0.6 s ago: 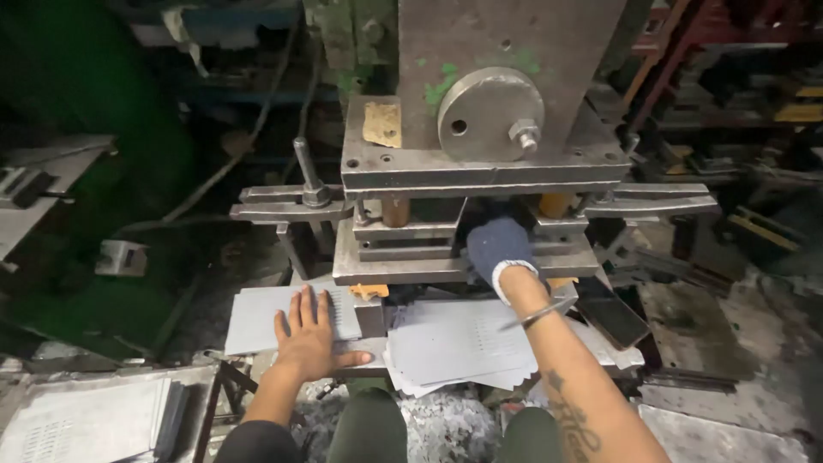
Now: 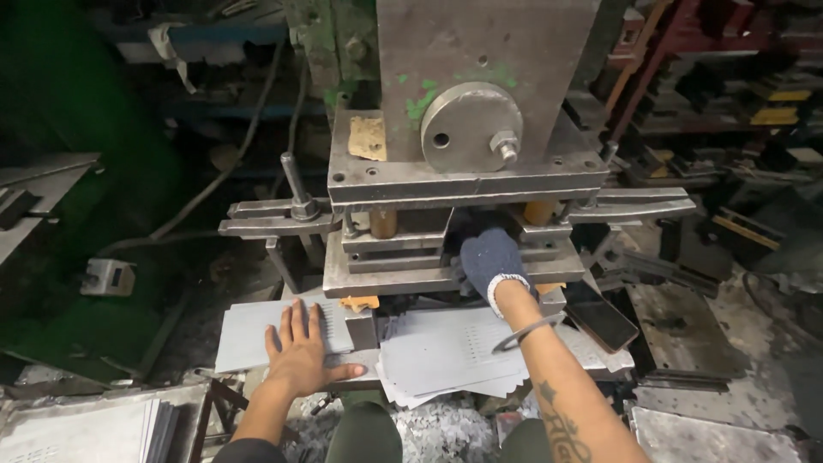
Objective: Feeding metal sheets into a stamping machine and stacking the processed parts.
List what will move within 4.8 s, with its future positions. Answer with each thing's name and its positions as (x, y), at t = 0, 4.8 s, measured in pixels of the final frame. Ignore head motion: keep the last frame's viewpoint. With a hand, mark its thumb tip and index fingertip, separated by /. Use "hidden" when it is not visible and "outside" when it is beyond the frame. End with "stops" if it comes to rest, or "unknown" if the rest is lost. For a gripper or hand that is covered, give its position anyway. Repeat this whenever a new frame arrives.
grey slotted metal sheet: (476, 234) (433, 356)
left hand: (363, 376)/(308, 306) (378, 303)/(396, 306)
right hand: (472, 239)/(477, 248) (461, 374)/(453, 374)

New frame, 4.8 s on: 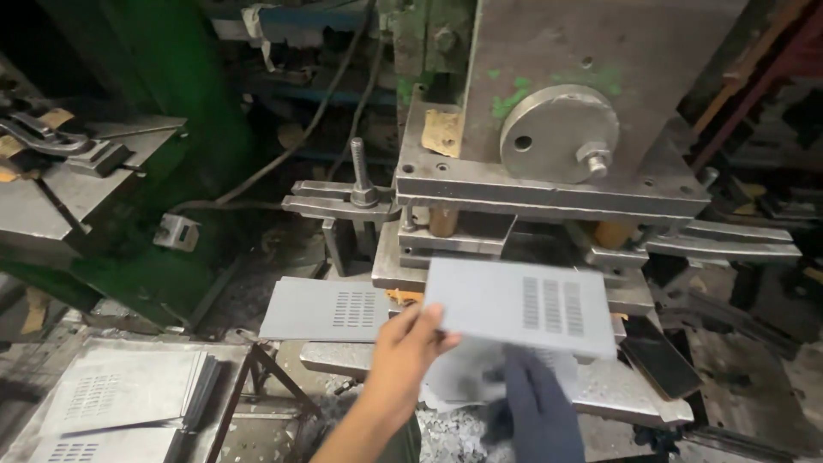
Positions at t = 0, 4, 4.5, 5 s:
grey slotted metal sheet: (518, 306) (519, 378) stops
grey slotted metal sheet: (328, 310) (317, 319) (427, 323) (540, 255)
left hand: (433, 308)/(450, 314) (258, 360)/(263, 367) (329, 333)/(347, 333) (442, 296)/(456, 299)
right hand: (511, 398)/(501, 395) (518, 445)/(504, 459) (495, 434)/(486, 418) (542, 268)/(539, 272)

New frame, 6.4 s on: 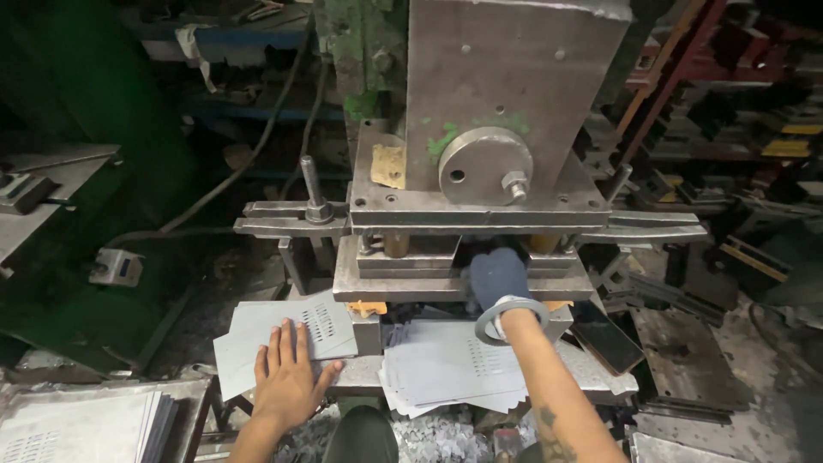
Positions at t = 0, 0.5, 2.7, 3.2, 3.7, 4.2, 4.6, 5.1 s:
grey slotted metal sheet: (478, 256) (473, 293) (457, 366) (457, 366) (457, 366) (457, 366) hidden hidden
grey slotted metal sheet: (285, 342) (282, 343) (481, 242) (482, 245) (488, 255) (489, 253) (464, 386) (465, 381)
grey slotted metal sheet: hidden hidden (292, 331) (292, 331) (292, 331) (292, 331) (290, 333) (226, 352)
left hand: (337, 364)/(295, 325) (259, 365)/(222, 360) unknown
right hand: (482, 266)/(481, 278) (507, 304)/(488, 340) (485, 255)/(486, 264) (480, 252)/(483, 259) (489, 265)/(491, 270) (476, 265)/(471, 270) (495, 395)/(489, 386) (487, 400)/(482, 431)

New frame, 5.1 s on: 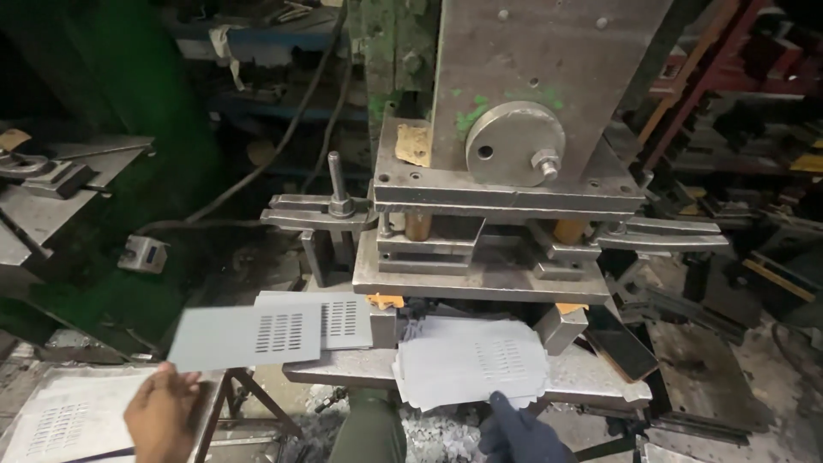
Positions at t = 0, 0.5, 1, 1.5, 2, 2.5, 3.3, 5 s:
grey slotted metal sheet: (247, 336) (334, 300) (480, 285) (507, 283) (500, 246) (493, 251) (494, 270) (477, 367)
grey slotted metal sheet: (332, 319) (332, 319) (332, 319) (332, 319) (332, 319) (332, 319) (332, 319) (456, 317)
left hand: (169, 366)/(182, 367) (290, 380)/(301, 367) (397, 304)/(411, 305) (428, 293)/(443, 296) (358, 323)/(372, 317) (243, 344)/(233, 348) (229, 356)/(237, 363) (344, 328)/(362, 330)
right hand: (497, 398)/(491, 429) (462, 403)/(452, 403) (494, 326)/(488, 325) (493, 319)/(481, 319) (500, 265)/(501, 275) (501, 261)/(502, 272) (530, 279)/(506, 304) (478, 407)/(470, 394)

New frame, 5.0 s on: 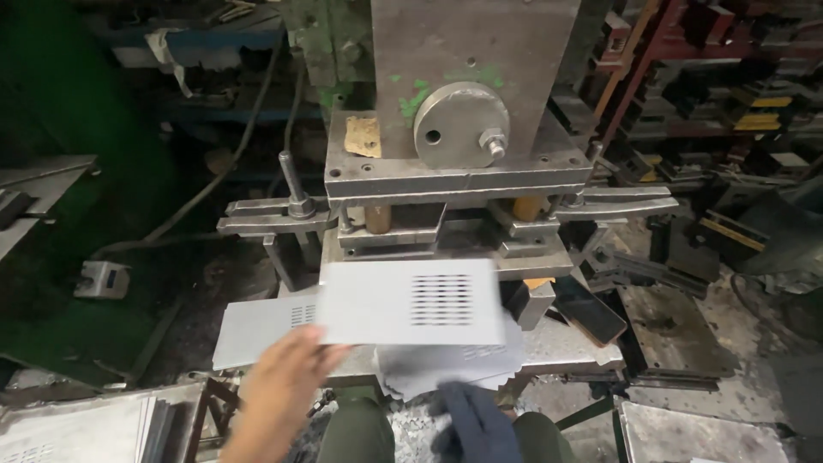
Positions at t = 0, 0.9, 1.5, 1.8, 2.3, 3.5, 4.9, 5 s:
grey slotted metal sheet: (410, 302) (459, 235) (460, 240) (461, 240) (463, 333) (441, 350) stops
grey slotted metal sheet: (270, 329) (270, 329) (272, 331) (265, 344) (228, 367) (459, 236) (453, 243) (463, 282)
grey slotted metal sheet: hidden hidden hidden hidden (301, 325) (301, 325) (276, 331) (277, 339)
left hand: (311, 328)/(331, 328) (226, 344)/(201, 355) (206, 362)/(215, 372) (195, 384)/(191, 395) (152, 413)/(165, 413) (239, 349)/(241, 345) (203, 367)/(218, 379) (201, 371)/(216, 383)
right hand: (451, 388)/(444, 377) (470, 242)/(472, 250) (465, 248)/(467, 255) (474, 232)/(466, 227) (492, 353)/(481, 367) (471, 239)/(472, 246) (485, 244)/(473, 265) (503, 286)/(477, 307)

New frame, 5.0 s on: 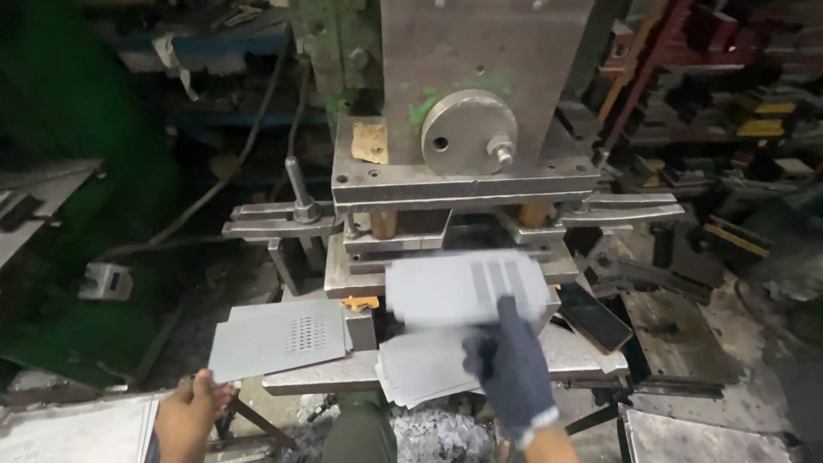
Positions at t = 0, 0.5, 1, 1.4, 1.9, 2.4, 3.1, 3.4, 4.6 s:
grey slotted metal sheet: (465, 287) (456, 348) (450, 354) (450, 354) (450, 354) (450, 354) hidden hidden hidden
grey slotted metal sheet: (279, 341) (238, 344) (468, 264) (473, 236) (470, 242) (467, 245) (452, 353) (445, 356) (445, 356)
grey slotted metal sheet: hidden hidden (285, 338) (285, 338) (285, 338) (280, 340) (273, 341) (275, 343) (443, 297)
left hand: (202, 372)/(216, 384) (135, 379)/(157, 382) (382, 286)/(402, 285) (325, 340)/(344, 332) (204, 385)/(206, 395) (206, 373)/(218, 386) (176, 392)/(185, 405) (203, 381)/(213, 392) (353, 317)/(369, 320)
right hand: (506, 291)/(479, 311) (493, 353)/(488, 400) (465, 281)/(455, 287) (474, 241)/(475, 255) (475, 247)/(480, 256) (477, 239)/(467, 235) (485, 357)/(474, 363) (499, 349)/(487, 385) (452, 352)/(442, 352)

